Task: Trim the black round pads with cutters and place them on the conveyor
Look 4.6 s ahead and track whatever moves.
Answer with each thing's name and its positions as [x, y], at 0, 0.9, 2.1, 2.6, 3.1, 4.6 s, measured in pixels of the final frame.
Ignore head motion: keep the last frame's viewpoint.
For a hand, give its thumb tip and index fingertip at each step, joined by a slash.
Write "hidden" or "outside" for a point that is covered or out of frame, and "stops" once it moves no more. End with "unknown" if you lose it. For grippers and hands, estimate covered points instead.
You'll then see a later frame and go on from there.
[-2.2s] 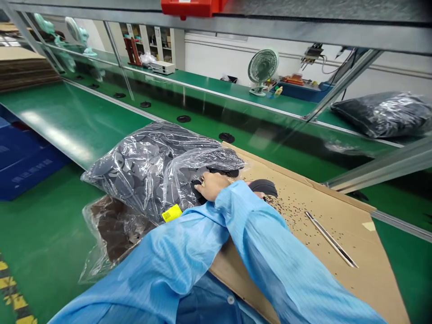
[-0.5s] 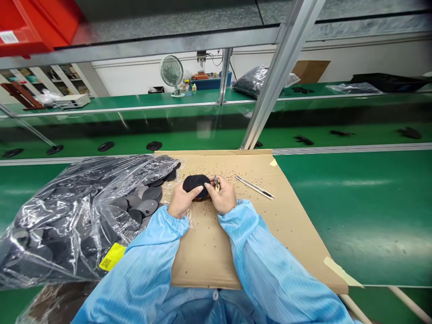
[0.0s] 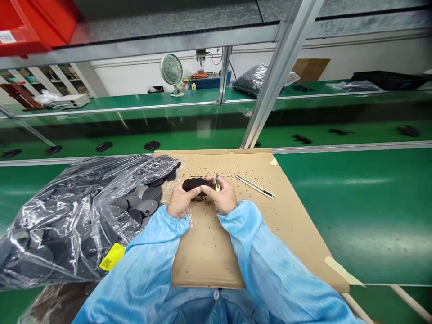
small metal cutters: [217, 184] [212, 190] [227, 180] [227, 178] [225, 180] hidden
black round pad: [196, 185] [195, 184] [183, 143] stops
black round pad: hidden hidden hidden [153, 209] [156, 207] [193, 182]
left hand: [202, 188]/[200, 182] [198, 186]/[199, 183] [199, 162]/[196, 154] [152, 224]/[157, 204] [156, 227]/[161, 210] [192, 182]/[199, 176]
right hand: [202, 187]/[206, 180] [204, 187]/[200, 185] [219, 176]/[218, 179] [217, 176]/[216, 178] [214, 178]/[215, 177] unknown

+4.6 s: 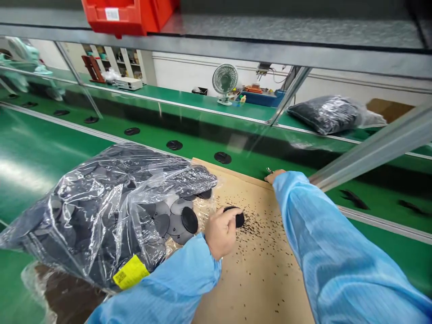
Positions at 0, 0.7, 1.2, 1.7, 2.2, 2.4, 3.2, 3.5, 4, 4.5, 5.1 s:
small metal cutters: hidden [270, 179] [268, 243] [258, 236] [257, 238] [257, 237] [256, 237] [279, 245] [264, 258] [258, 252] [259, 256]
black round pad: [235, 217] [237, 221] [227, 210] [232, 221] [233, 224] [233, 224] [235, 223] [245, 232] [249, 227] [237, 226] [238, 244]
left hand: [234, 216]/[244, 213] [231, 207]/[236, 209] [232, 206]/[231, 198] [236, 214]/[236, 213] [237, 216]/[238, 212] [237, 216]/[237, 212] [239, 216]/[237, 207] [254, 233]/[250, 220] [250, 225]/[243, 222] [239, 210]/[241, 223] [247, 225]/[236, 245]

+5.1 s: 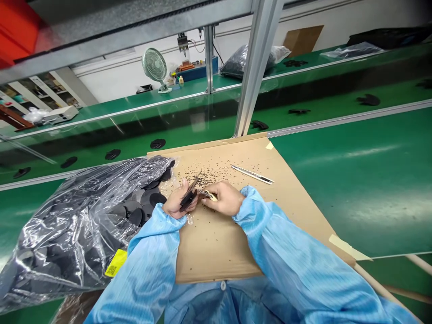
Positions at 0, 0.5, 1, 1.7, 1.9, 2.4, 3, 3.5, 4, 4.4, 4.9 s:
small metal cutters: [209, 195] [207, 199] [208, 200] [207, 199] [206, 198] [215, 182] [225, 175] [216, 183] [217, 180] [216, 183] [211, 191]
black round pad: [189, 195] [190, 195] [191, 196] [190, 196] [189, 194] [197, 183] [188, 176] [199, 183] stops
left hand: [189, 179]/[190, 197] [192, 180]/[192, 198] [193, 180]/[191, 198] [192, 180]/[191, 197] [191, 178]/[191, 196] [189, 175]/[195, 176] [189, 179]/[187, 179] [199, 184]/[196, 176] [199, 182]/[196, 175] [200, 185]/[199, 181] [195, 181]/[196, 179]
right hand: [205, 200]/[205, 203] [206, 207]/[207, 209] [207, 207]/[210, 210] [210, 205]/[210, 209] [208, 204]/[210, 207] [204, 189]/[205, 182] [213, 179]/[214, 176] [214, 184]/[207, 178] [205, 183]/[205, 179] [202, 186]/[207, 187] [201, 189]/[197, 182]

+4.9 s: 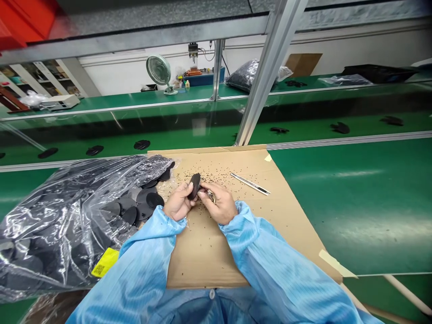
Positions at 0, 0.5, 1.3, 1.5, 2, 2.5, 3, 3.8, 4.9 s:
small metal cutters: [211, 195] [210, 198] [219, 187] [220, 184] [224, 184] [234, 177] [221, 186] [201, 189] [207, 188]
black round pad: [194, 186] [196, 188] [176, 167] [167, 134] [170, 142] stops
black round pad: hidden hidden hidden hidden [250, 140] [253, 139] [217, 192] [170, 188] [173, 185]
left hand: [196, 184]/[196, 183] [198, 188]/[199, 186] [191, 162]/[186, 158] [187, 136]/[180, 127] [232, 143]/[229, 139] [217, 143]/[215, 143] [186, 184]/[183, 180] [181, 181]/[182, 182] [182, 183]/[177, 180]
right hand: [201, 193]/[197, 186] [203, 194]/[196, 190] [214, 183]/[209, 178] [217, 181]/[212, 177] [220, 178]/[218, 179] [231, 171]/[228, 167] [212, 190]/[210, 188] [200, 193]/[198, 179] [204, 190]/[201, 182]

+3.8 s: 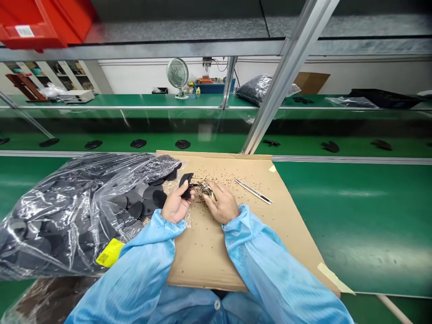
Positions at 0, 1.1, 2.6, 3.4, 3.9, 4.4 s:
small metal cutters: [207, 191] [213, 191] [199, 203] [235, 180] [156, 195] [190, 176]
black round pad: [186, 184] [185, 181] [189, 197] [197, 187] [189, 183] [182, 178]
right hand: [205, 195]/[205, 181] [210, 192]/[208, 184] [207, 208]/[199, 200] [223, 179]/[224, 176] [157, 205]/[159, 195] [184, 180]/[179, 175]

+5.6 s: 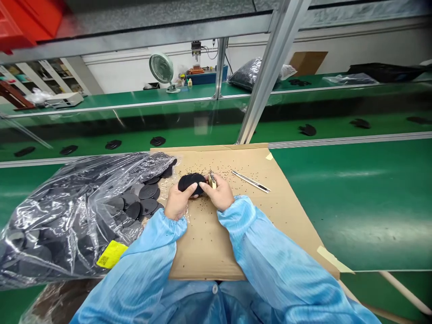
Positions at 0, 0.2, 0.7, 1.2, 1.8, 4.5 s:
small metal cutters: [213, 180] [211, 179] [215, 178] [207, 186] [206, 187] hidden
black round pad: [192, 184] [191, 184] [194, 186] [190, 182] [191, 184] [185, 141]
left hand: [196, 183]/[194, 178] [195, 184]/[193, 176] [198, 186]/[197, 180] [191, 180]/[191, 180] [193, 182]/[194, 183] [209, 185]/[211, 185]
right hand: [201, 183]/[203, 181] [199, 184]/[201, 180] [198, 184]/[204, 179] [196, 187]/[194, 181] [200, 184]/[195, 183] unknown

